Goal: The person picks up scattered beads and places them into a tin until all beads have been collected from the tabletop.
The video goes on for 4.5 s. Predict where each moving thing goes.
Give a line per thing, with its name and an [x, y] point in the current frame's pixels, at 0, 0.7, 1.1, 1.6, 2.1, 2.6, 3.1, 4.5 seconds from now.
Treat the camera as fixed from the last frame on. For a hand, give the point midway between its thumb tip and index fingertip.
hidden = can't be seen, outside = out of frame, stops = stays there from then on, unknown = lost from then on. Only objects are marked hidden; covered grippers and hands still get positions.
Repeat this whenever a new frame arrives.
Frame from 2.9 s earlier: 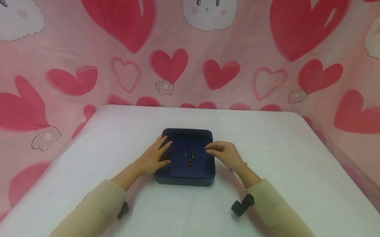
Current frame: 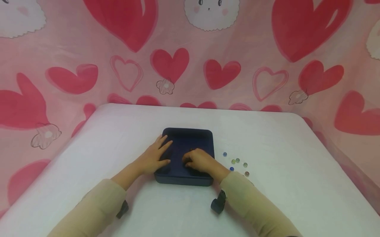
right hand: [184, 166] [186, 156] [196, 155] [207, 151] [221, 151] [236, 154] [244, 160] [246, 163]

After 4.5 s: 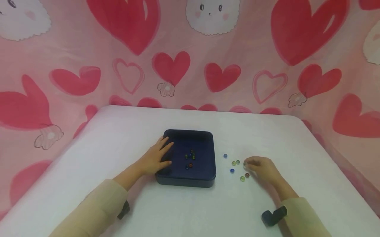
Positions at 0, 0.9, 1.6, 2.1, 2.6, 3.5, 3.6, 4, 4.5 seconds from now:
green glass bead: [245, 166] [226, 156] [204, 155] [192, 155] [183, 155] [184, 161] [185, 161] [190, 158] [190, 158]
right hand: [247, 165] [226, 158] [204, 157] [191, 157] [181, 157] [182, 163] [182, 163] [183, 157] [195, 151]

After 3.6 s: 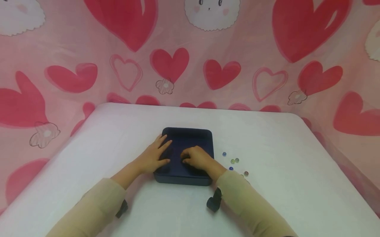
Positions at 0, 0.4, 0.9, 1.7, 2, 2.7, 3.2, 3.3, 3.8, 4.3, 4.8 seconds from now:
red glass bead: [246, 173] [246, 173] [246, 173] [246, 173] [246, 173] [246, 173] [246, 173] [246, 173] [246, 174] [246, 173] [237, 163]
right hand: [181, 162] [181, 156] [193, 150] [217, 151] [226, 153] [242, 163] [247, 172] [247, 173] [247, 174] [248, 173] [238, 164]

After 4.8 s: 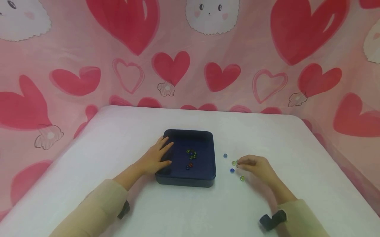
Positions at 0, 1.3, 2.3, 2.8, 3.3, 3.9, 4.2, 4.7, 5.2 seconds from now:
red glass bead: [237, 164] [199, 155] [184, 157] [183, 160] [185, 163] stops
right hand: [239, 165] [199, 156] [183, 158] [182, 162] [184, 163] [183, 160] [185, 154] [195, 153] [208, 155]

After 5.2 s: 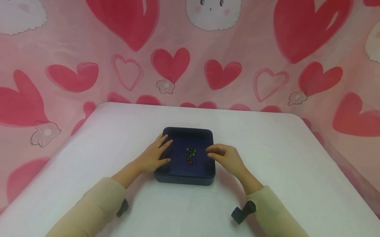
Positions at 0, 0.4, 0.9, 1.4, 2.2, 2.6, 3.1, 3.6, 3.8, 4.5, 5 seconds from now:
yellow glass bead: [242, 177] [242, 177] [242, 177] [242, 177] [242, 177] [241, 177] [241, 175] [231, 165] [225, 161] [204, 155] [190, 155]
right hand: [208, 153] [216, 156] [227, 158] [239, 162] [243, 174] [242, 177] [243, 175] [232, 166] [226, 162] [204, 156] [189, 156]

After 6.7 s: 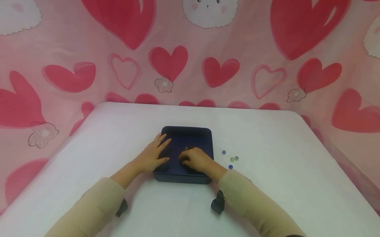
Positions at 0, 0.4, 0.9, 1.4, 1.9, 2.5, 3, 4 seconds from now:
right hand: [180, 163] [180, 156] [190, 154] [208, 152] [225, 149] [236, 153] [239, 157] [238, 158]

